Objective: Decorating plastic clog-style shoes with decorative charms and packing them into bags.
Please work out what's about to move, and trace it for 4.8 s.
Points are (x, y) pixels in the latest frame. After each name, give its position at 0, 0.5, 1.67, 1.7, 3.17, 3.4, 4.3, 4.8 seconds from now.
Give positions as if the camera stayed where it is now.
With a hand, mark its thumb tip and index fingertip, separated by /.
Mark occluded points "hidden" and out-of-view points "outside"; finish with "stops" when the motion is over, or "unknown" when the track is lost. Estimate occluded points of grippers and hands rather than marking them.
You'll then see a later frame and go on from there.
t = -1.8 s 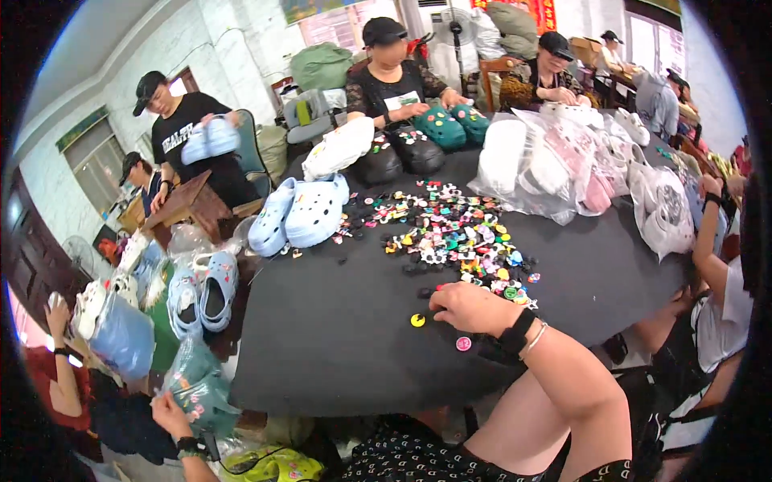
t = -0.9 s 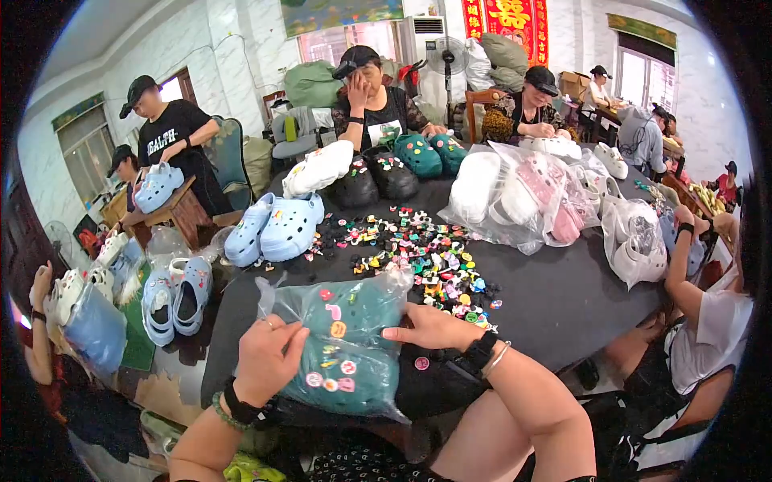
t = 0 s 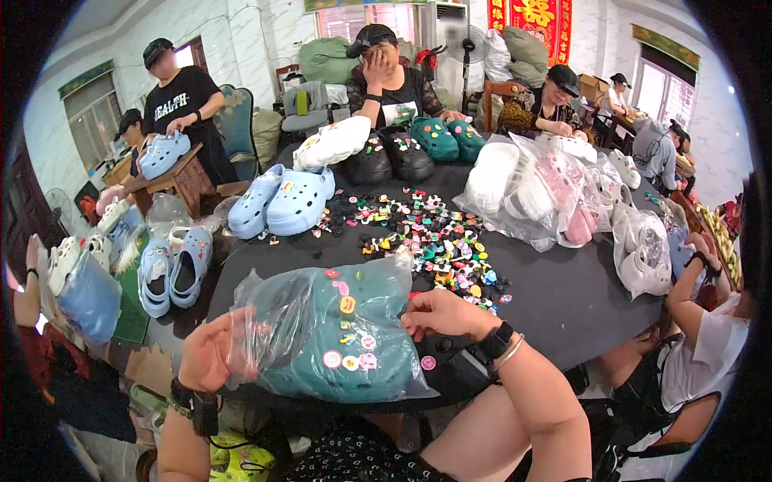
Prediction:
clear plastic bag: (332, 331) (331, 333) (321, 315) (317, 312) (293, 279) (291, 278) (297, 276) (318, 304)
green clog with burger charm: (335, 299) (335, 301) (327, 282) (324, 279) (291, 241) (291, 244) (296, 254) (321, 274)
green clog with pink charms: (340, 364) (339, 369) (344, 353) (343, 351) (319, 326) (318, 326) (317, 335) (330, 348)
left hand: (232, 327)/(245, 312) (270, 352)/(271, 310) (286, 343)/(267, 325) (283, 342)/(264, 324) (246, 317)/(232, 305) (243, 316)/(229, 303) (230, 319)/(226, 309) (250, 331)/(246, 318)
right hand: (402, 319)/(406, 328) (394, 328)/(406, 337) (396, 300)/(401, 306) (400, 294)/(405, 300) (403, 307)/(395, 280) (391, 352)/(378, 313) (440, 315)/(420, 273) (424, 260)/(413, 262)

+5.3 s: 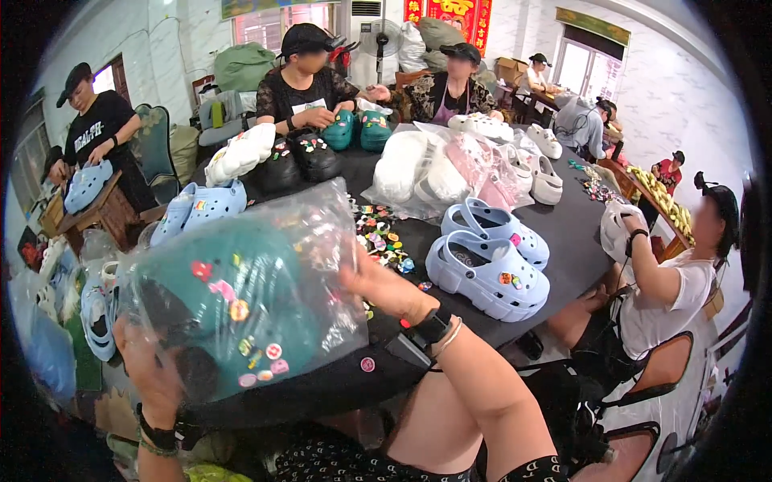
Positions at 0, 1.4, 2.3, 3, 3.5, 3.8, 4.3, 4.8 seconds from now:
clear plastic bag: (245, 295) (285, 296) (409, 171) (249, 294) (247, 370) (278, 413) (329, 448) (289, 410)
green clog with burger charm: (223, 277) (219, 282) (168, 300) (248, 300) stops
green clog with pink charms: (247, 352) (255, 360) (220, 367) (272, 375) stops
left hand: (163, 352)/(154, 333) (174, 356)/(157, 342) (168, 360)/(155, 354) (189, 335)/(199, 300) (231, 362)/(234, 357) (250, 420)/(252, 414) (292, 468)/(298, 474) (260, 403)/(236, 373)
right hand: (339, 274)/(334, 239) (365, 245)/(361, 235) (464, 211)/(464, 192) (315, 377)/(292, 357) (288, 379)/(259, 367) (301, 395)/(271, 378) (315, 433)/(260, 388) (311, 389)/(301, 371)

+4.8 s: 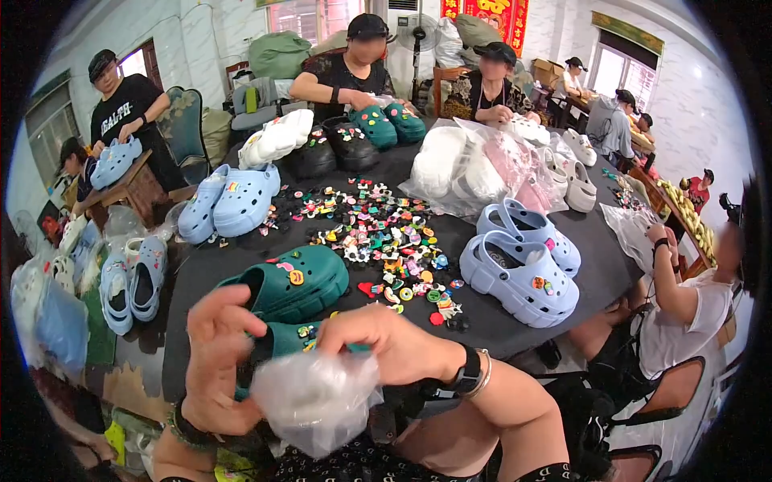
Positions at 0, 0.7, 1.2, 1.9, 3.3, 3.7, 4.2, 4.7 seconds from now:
clear plastic bag: (314, 400) (275, 353) (208, 305) (243, 299) (262, 287) (252, 288) stops
green clog with burger charm: (287, 284) (287, 284) (287, 284) (288, 282) (302, 275) (283, 290) stops
green clog with pink charms: (296, 339) (296, 339) (296, 339) (296, 339) (296, 339) (316, 351) (301, 359) (308, 354)
left hand: (283, 391)/(264, 359) (289, 374)/(274, 324) (213, 315)/(200, 290) (233, 289)/(238, 275) (255, 323)/(270, 285) (257, 349)/(254, 336) (306, 336)/(321, 339) (304, 365)/(311, 351)
right hand: (337, 380)/(329, 361) (313, 371)/(312, 363) (308, 343)/(291, 319) (331, 305)/(325, 294) (324, 318)/(321, 313) (398, 271)/(399, 267) (410, 311)/(415, 299) (408, 307)/(410, 293)

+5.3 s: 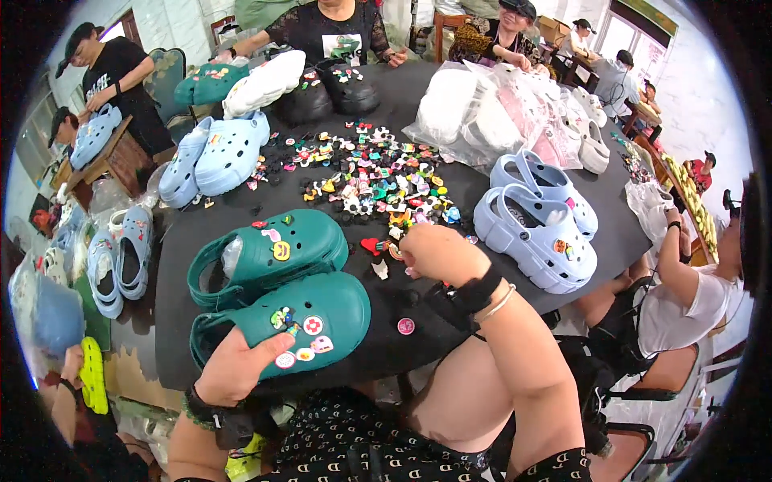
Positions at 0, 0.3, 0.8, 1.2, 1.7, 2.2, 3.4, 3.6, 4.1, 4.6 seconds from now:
clear plastic bag: (233, 255) (233, 255) (233, 255) (233, 255) (233, 255) (233, 255) (233, 255) (233, 255) (220, 272) (132, 277)
green clog with burger charm: (271, 254) (271, 254) (271, 254) (271, 254) (271, 254) (271, 254) (271, 254) (271, 254) (253, 259) (138, 259)
green clog with pink charms: (287, 325) (283, 326) (285, 326) (282, 330) (275, 334) (275, 339) (282, 340) (282, 334) (277, 338) (179, 310)
small white and green charm: hidden hidden hidden (399, 186) (309, 313) (311, 318) (301, 302) (300, 290) (305, 288) (192, 249)
left hand: (286, 337)/(288, 307) (292, 338)/(298, 310) (295, 337)/(298, 310) (296, 336)/(302, 307) (298, 338)/(304, 305) (303, 345)/(304, 309) (250, 348)/(235, 324) (216, 333)/(196, 288) (231, 329)/(220, 301) (155, 320)/(141, 308)
right hand: (414, 269)/(411, 257) (430, 209)/(434, 197) (399, 220)/(406, 202) (400, 194)/(407, 188) (321, 310)/(311, 301) (328, 306)/(320, 301) (311, 303)/(313, 277) (317, 297)/(319, 276) (323, 294)/(325, 273) (349, 290)/(348, 265)

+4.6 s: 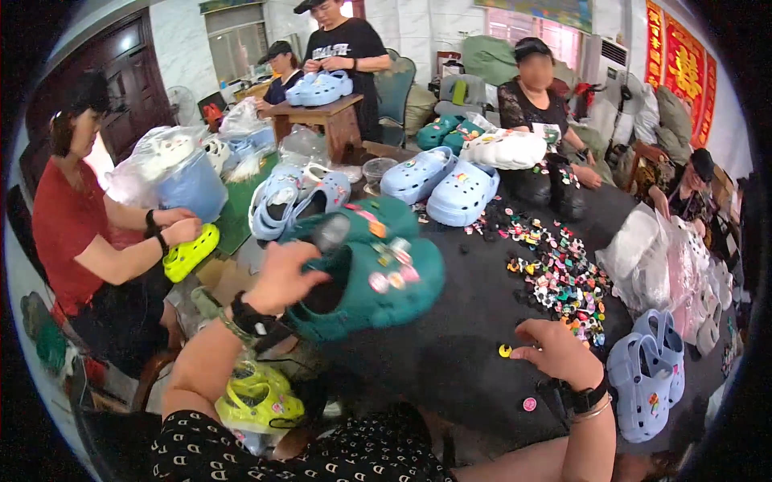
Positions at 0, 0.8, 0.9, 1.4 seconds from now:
green clog with burger charm: (356, 224) (249, 177) (233, 162) (256, 200)
green clog with pink charms: (368, 287) (268, 176) (251, 167) (246, 240)
left hand: (324, 276)/(315, 258) (272, 198)/(254, 179) (268, 194)/(248, 175) (351, 293)/(354, 258)
right hand: (512, 353)/(519, 335) (499, 362)/(508, 344) (498, 361)/(508, 343) (497, 352)/(507, 335)

